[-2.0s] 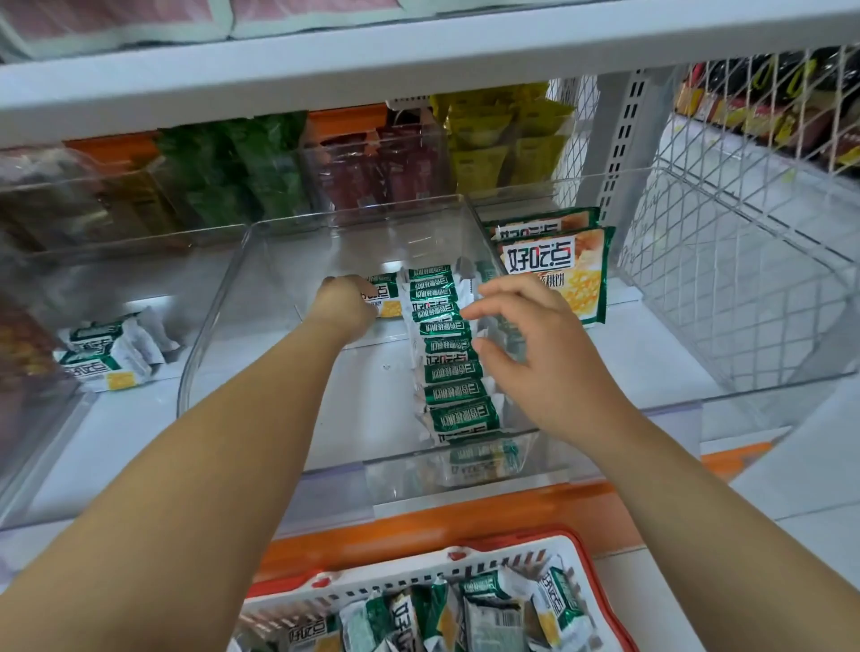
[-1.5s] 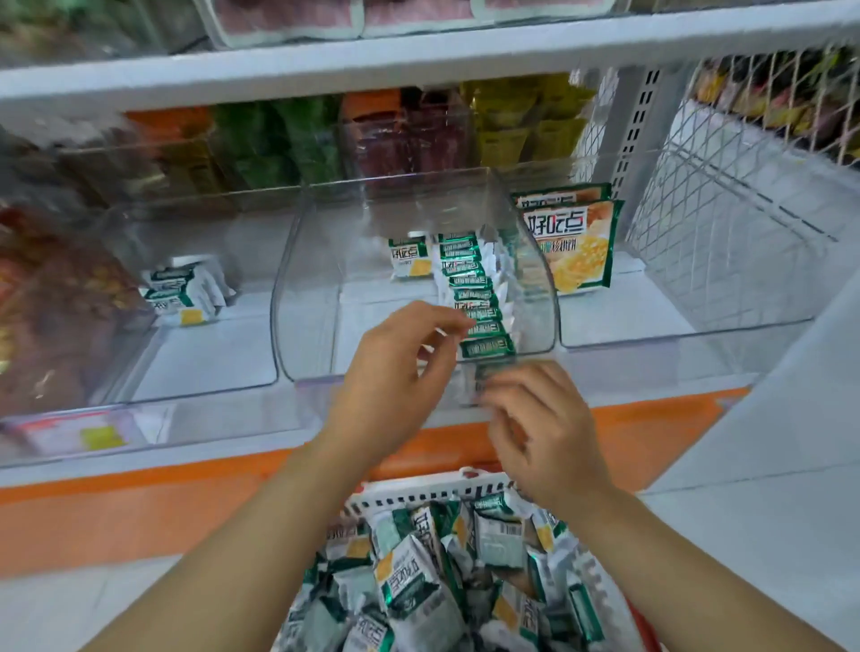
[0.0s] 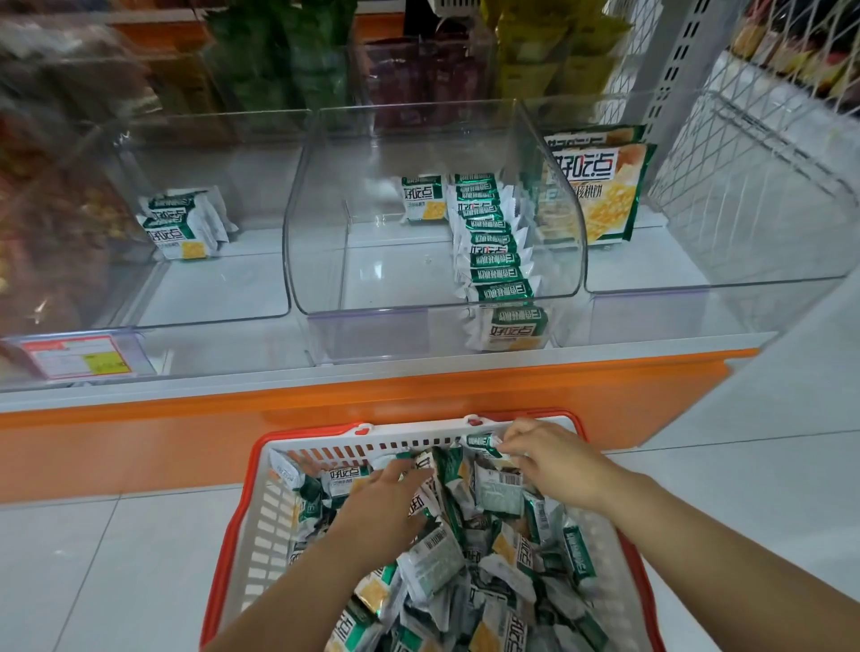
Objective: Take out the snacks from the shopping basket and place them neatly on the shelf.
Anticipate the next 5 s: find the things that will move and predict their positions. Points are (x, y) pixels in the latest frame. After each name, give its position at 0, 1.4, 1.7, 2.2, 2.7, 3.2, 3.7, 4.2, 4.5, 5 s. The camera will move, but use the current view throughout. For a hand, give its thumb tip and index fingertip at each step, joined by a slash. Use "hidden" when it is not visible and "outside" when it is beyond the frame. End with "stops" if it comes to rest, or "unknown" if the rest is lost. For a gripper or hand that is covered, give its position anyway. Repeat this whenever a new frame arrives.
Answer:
small green-white biscuit packet: hidden hidden hidden hidden hidden hidden (431, 434) (447, 370) (443, 234) (417, 224)
left hand: (425, 506)/(437, 457) (393, 204)/(402, 187) (402, 204)/(407, 182) (433, 213)/(422, 196) (431, 409)/(442, 402) (399, 524)/(414, 473) (440, 441)/(422, 416) (428, 392)/(447, 339) (428, 237)/(438, 186) (406, 221)/(414, 199)
right hand: (512, 450)/(490, 444) (520, 243)/(515, 202) (519, 240)/(515, 201) (525, 244)/(517, 213) (479, 442)/(463, 438) (439, 533)/(433, 516) (416, 466)/(416, 427) (444, 388)/(445, 351) (547, 280)/(558, 235) (542, 289)/(555, 246)

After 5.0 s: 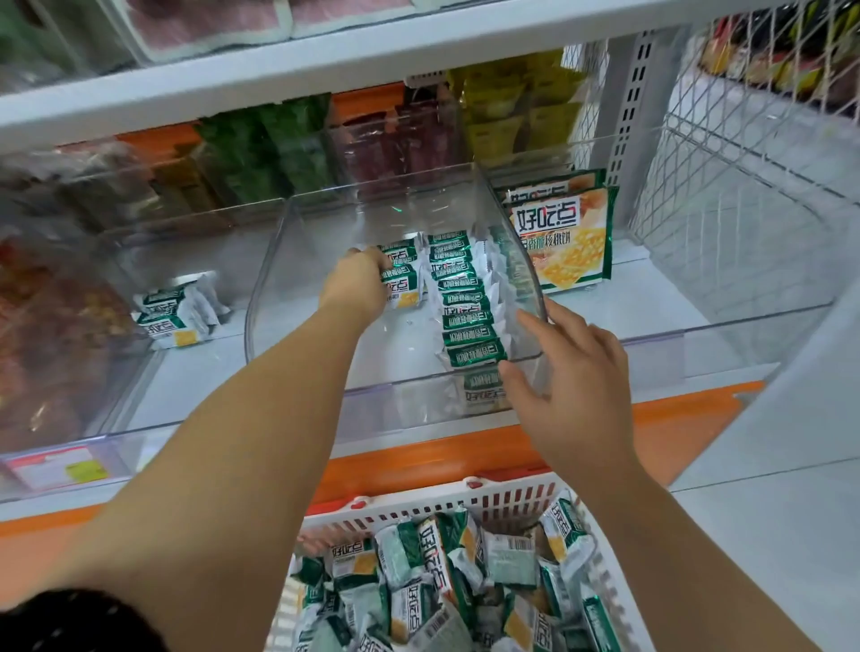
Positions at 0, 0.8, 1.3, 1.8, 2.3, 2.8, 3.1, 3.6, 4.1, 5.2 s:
small green-white biscuit packet: hidden hidden hidden hidden (422, 535) (371, 428) (367, 296) (408, 299) (407, 306) (401, 299)
left hand: (381, 288)/(387, 266) (412, 283)/(404, 256) (403, 525)/(421, 516) (419, 628)/(426, 593) (433, 584)/(413, 521) (367, 445)/(367, 406) (357, 302)/(365, 282) (393, 301)/(390, 277) (392, 309)/(392, 273) (417, 629)/(445, 607)
right hand: (504, 354)/(517, 306) (506, 353)/(515, 314) (457, 520)/(442, 506) (463, 599)/(448, 552) (451, 513)/(426, 496) (442, 428)/(405, 402) (479, 351)/(482, 293) (482, 347)/(474, 320) (484, 348)/(470, 331) (462, 649)/(429, 597)

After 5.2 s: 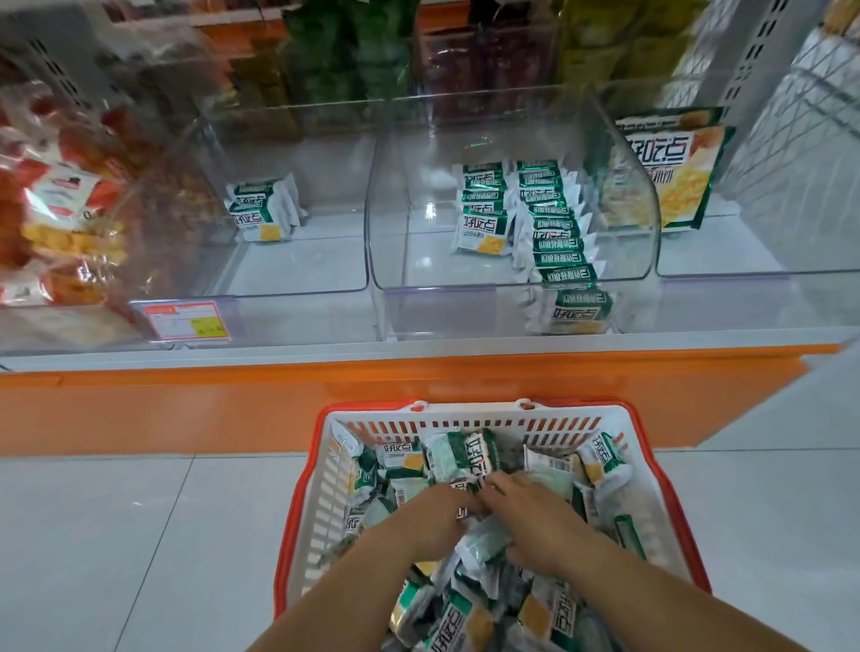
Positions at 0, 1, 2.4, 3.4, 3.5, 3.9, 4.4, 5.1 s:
small green-white biscuit packet: hidden (550, 347) (495, 240) (500, 231) (501, 232) (487, 230) stops
left hand: (466, 514)/(490, 502) (554, 343)/(552, 300) (485, 244)/(481, 218) (495, 251)/(490, 189) (497, 252)/(489, 188) (510, 269)/(527, 247) (426, 528)/(429, 489) (433, 545)/(429, 490)
right hand: (505, 535)/(477, 492) (565, 266)/(523, 353) (601, 280)/(609, 239) (598, 279)/(605, 244) (602, 282)/(605, 246) (581, 349)/(565, 342) (502, 516)/(497, 511) (443, 508)/(461, 490)

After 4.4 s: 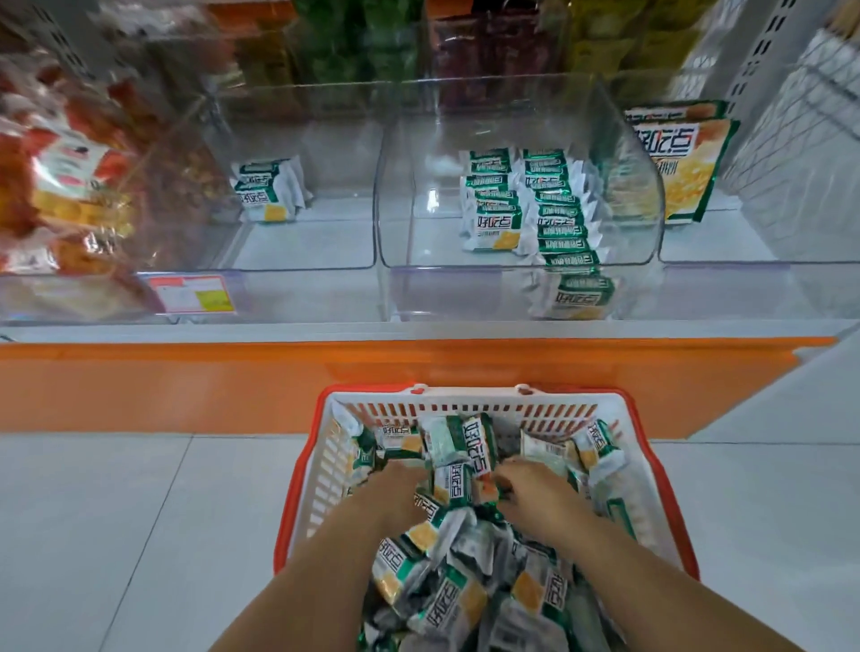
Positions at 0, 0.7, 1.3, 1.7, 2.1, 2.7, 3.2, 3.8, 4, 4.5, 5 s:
small green-white biscuit packet: (453, 484) (446, 477) (492, 278) (484, 227) (491, 233) stops
small green-white biscuit packet: hidden hidden hidden hidden hidden hidden hidden (459, 427) (466, 373) (496, 218) (490, 242)
left hand: (424, 506)/(427, 470) (430, 523)/(427, 471) (353, 274)/(355, 252) (402, 308)/(391, 252) (406, 306)/(399, 256) (380, 307)/(398, 295) (415, 485)/(424, 469) (454, 421)/(455, 386) (462, 370)/(465, 336) (391, 283)/(387, 246) (402, 294)/(400, 256)
right hand: (498, 496)/(494, 491) (440, 487)/(459, 472) (503, 280)/(489, 243) (506, 228)/(496, 209) (517, 224)/(502, 216) (494, 237)/(483, 236) (452, 501)/(453, 484) (460, 435)/(454, 407) (471, 386)/(461, 352) (500, 217)/(502, 191) (495, 245)/(496, 228)

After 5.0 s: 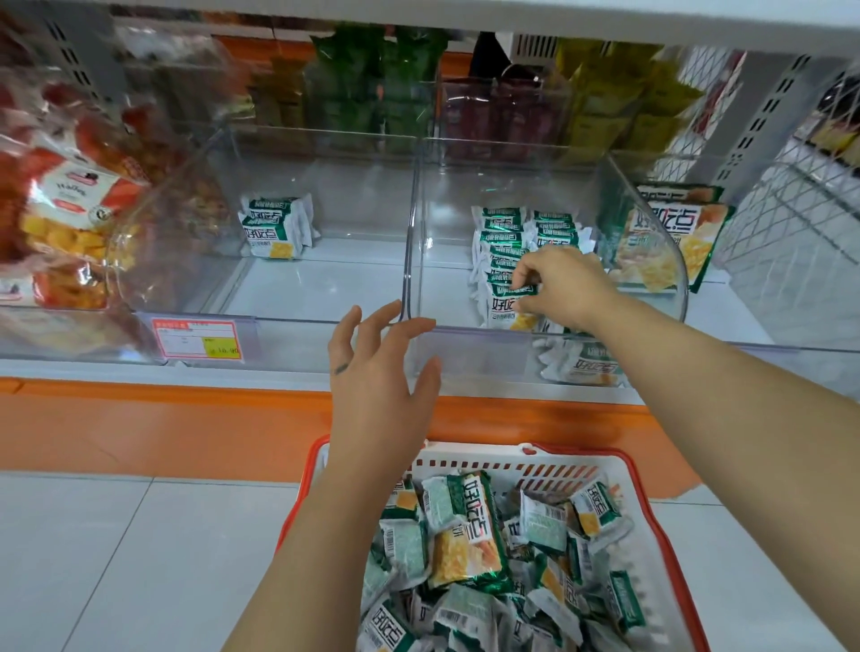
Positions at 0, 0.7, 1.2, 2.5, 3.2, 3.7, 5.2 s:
small green-white biscuit packet: (543, 523) (543, 523) (535, 518) (573, 422) (519, 304) (526, 320) (532, 318)
left hand: (428, 355)/(428, 315) (440, 442)/(456, 432) (439, 541)/(431, 518) (560, 443)/(547, 399) (510, 303)/(499, 274) (515, 317)/(506, 297) (479, 460)/(474, 467)
right hand: (512, 304)/(514, 288) (536, 415)/(527, 413) (547, 538)/(532, 486) (598, 467)/(574, 375) (647, 361)/(667, 308) (643, 362)/(653, 316) (543, 535)/(530, 465)

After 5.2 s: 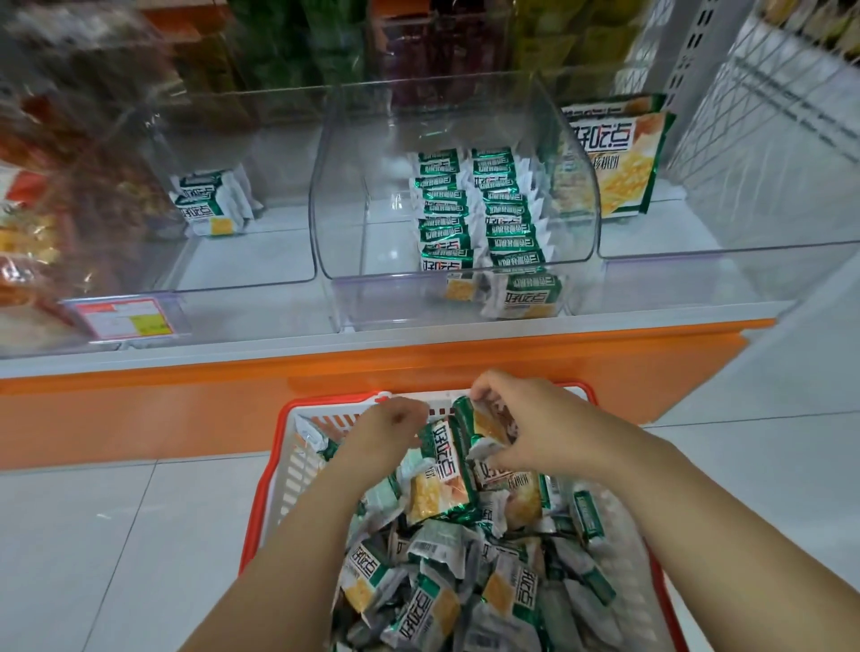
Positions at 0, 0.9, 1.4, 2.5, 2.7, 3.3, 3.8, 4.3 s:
small green-white biscuit packet: (484, 426) (471, 329) (445, 266) (457, 294) (457, 294) (457, 294) (457, 294) hidden
small green-white biscuit packet: (415, 461) (415, 461) (415, 461) (415, 461) (415, 461) (414, 443) (474, 385) (493, 272)
left hand: (426, 403)/(427, 412) (477, 332)/(485, 285) (439, 256)/(432, 228) (435, 414)/(448, 398) (418, 467)/(426, 437) (432, 467)/(419, 459) (471, 412)/(464, 352) (481, 273)/(491, 241)
right hand: (474, 462)/(463, 400) (489, 333)/(496, 283) (551, 294)/(571, 231) (489, 419)/(479, 400) (484, 490)/(479, 466) (469, 463)/(460, 427) (480, 389)/(489, 346) (492, 293)/(497, 224)

